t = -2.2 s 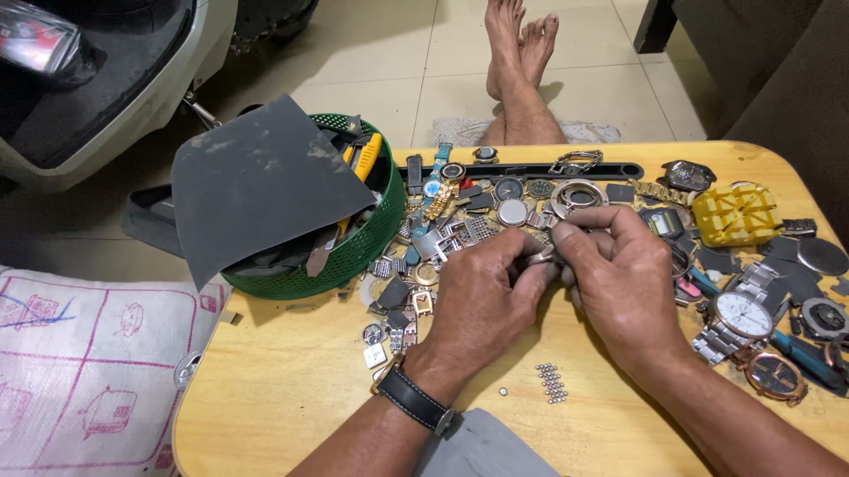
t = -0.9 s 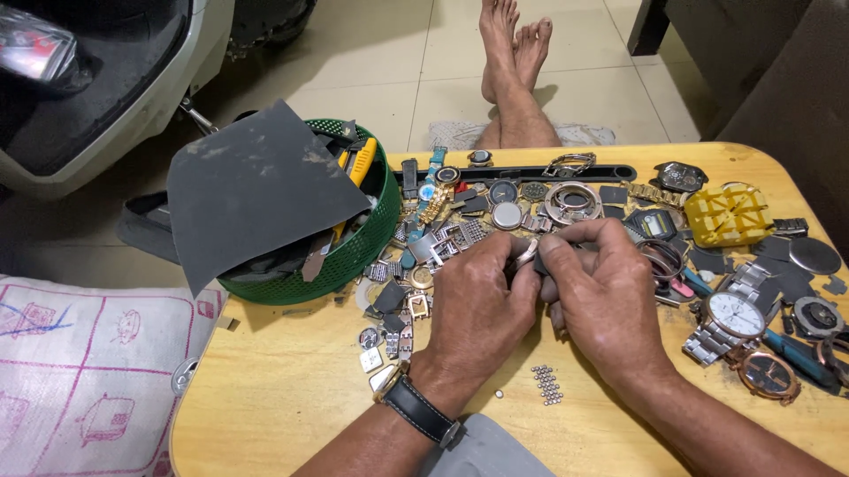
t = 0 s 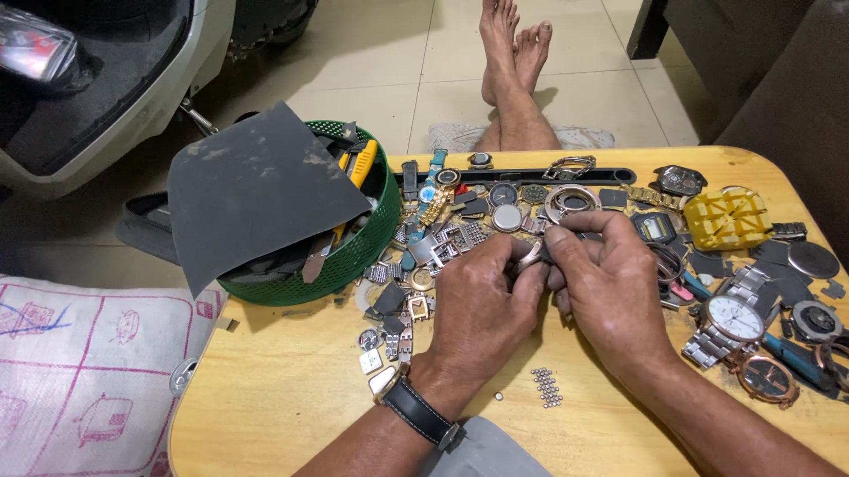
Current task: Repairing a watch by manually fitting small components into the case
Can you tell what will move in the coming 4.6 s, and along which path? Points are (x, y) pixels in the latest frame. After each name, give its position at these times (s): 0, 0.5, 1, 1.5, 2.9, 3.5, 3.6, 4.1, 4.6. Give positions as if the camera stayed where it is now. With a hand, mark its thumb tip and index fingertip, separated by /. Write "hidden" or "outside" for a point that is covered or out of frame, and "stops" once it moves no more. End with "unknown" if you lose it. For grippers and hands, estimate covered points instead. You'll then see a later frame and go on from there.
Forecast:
right hand: (558, 233)/(563, 225) (560, 233)/(557, 223) (563, 230)/(562, 219) (559, 237)/(565, 219) (560, 238)/(553, 229) (552, 246)/(547, 234) (558, 236)/(551, 228) (559, 242)/(553, 230) (546, 248)/(543, 238)

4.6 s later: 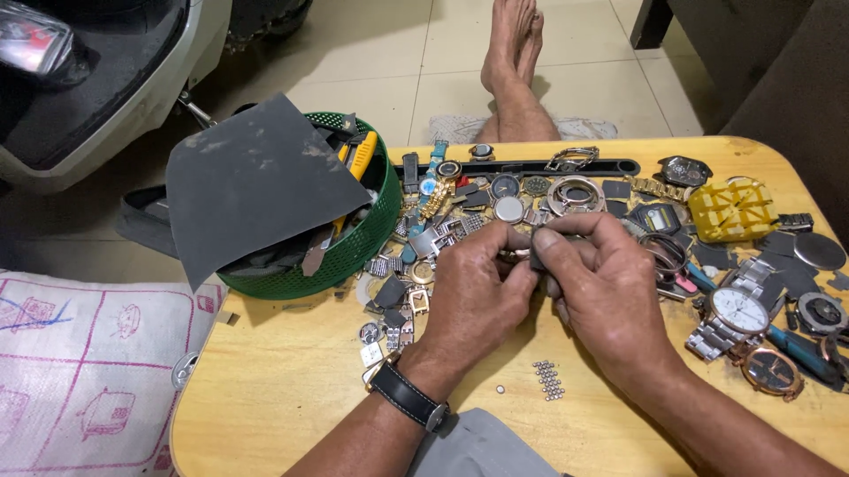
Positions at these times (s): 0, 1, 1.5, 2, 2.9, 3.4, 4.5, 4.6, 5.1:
small dark sandpaper piece: (536, 252) (554, 240) (545, 246) (538, 250) (551, 245) stops
left hand: (530, 266)/(531, 263) (547, 274)/(538, 273) (540, 269)/(533, 271) (532, 266)/(531, 261) (543, 267)/(536, 261) (545, 274)/(535, 269) (536, 265)/(528, 255) stops
right hand: (545, 245)/(542, 235) (561, 236)/(560, 220) (554, 246)/(553, 228) (547, 246)/(543, 235) (557, 243)/(556, 231) stops

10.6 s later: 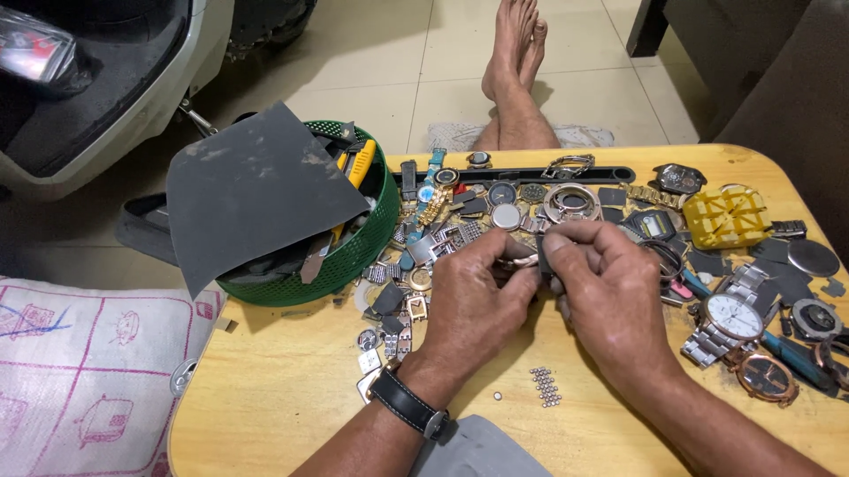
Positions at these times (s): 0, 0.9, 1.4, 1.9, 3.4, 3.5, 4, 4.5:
small dark sandpaper piece: (543, 256) (546, 250) (544, 250) (556, 238) (537, 260) (544, 248) stops
right hand: (552, 252)/(546, 242) (554, 245)/(553, 236) (554, 248)/(553, 238) (565, 234)/(563, 222) (544, 255)/(544, 241) (552, 241)/(550, 234) (552, 242)/(556, 232) (551, 249)/(554, 239)

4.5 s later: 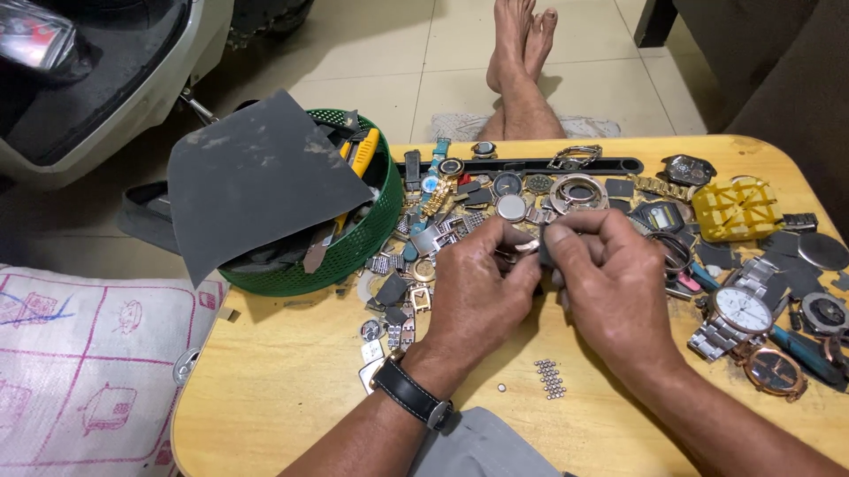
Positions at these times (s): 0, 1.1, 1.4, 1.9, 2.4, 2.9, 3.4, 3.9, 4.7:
small dark sandpaper piece: (544, 246) (550, 242) (549, 241) (549, 253) (547, 246) (553, 237) (556, 234) (552, 236) (547, 247)
right hand: (553, 243)/(555, 233) (557, 239)/(554, 230) (556, 237)/(558, 223) (556, 248)/(551, 239) (555, 242)/(552, 233) (562, 236)/(561, 220) (564, 230)/(567, 217) (559, 237)/(552, 223) (557, 238)/(553, 228)

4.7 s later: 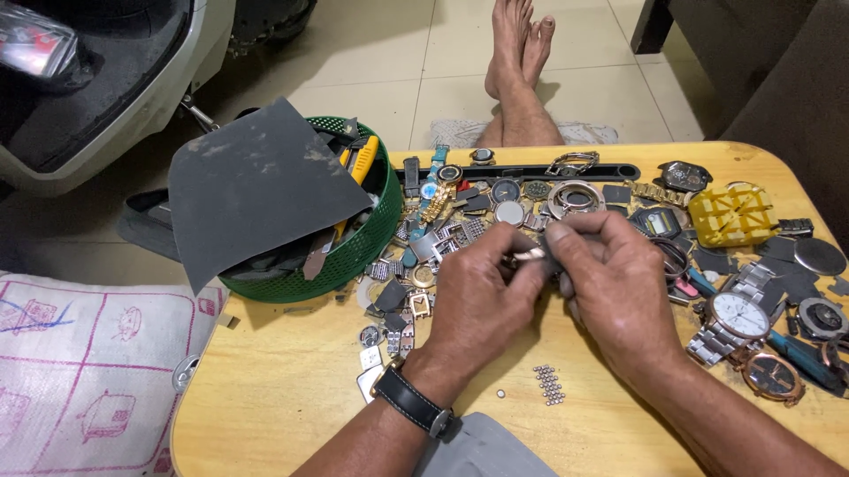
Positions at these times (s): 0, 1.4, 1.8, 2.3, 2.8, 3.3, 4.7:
left hand: (542, 266)/(535, 267) (544, 270)/(538, 270) (550, 269)/(542, 267) (544, 275)/(540, 268) (533, 272)/(526, 242) (541, 268)/(533, 256) (536, 276)/(528, 219)

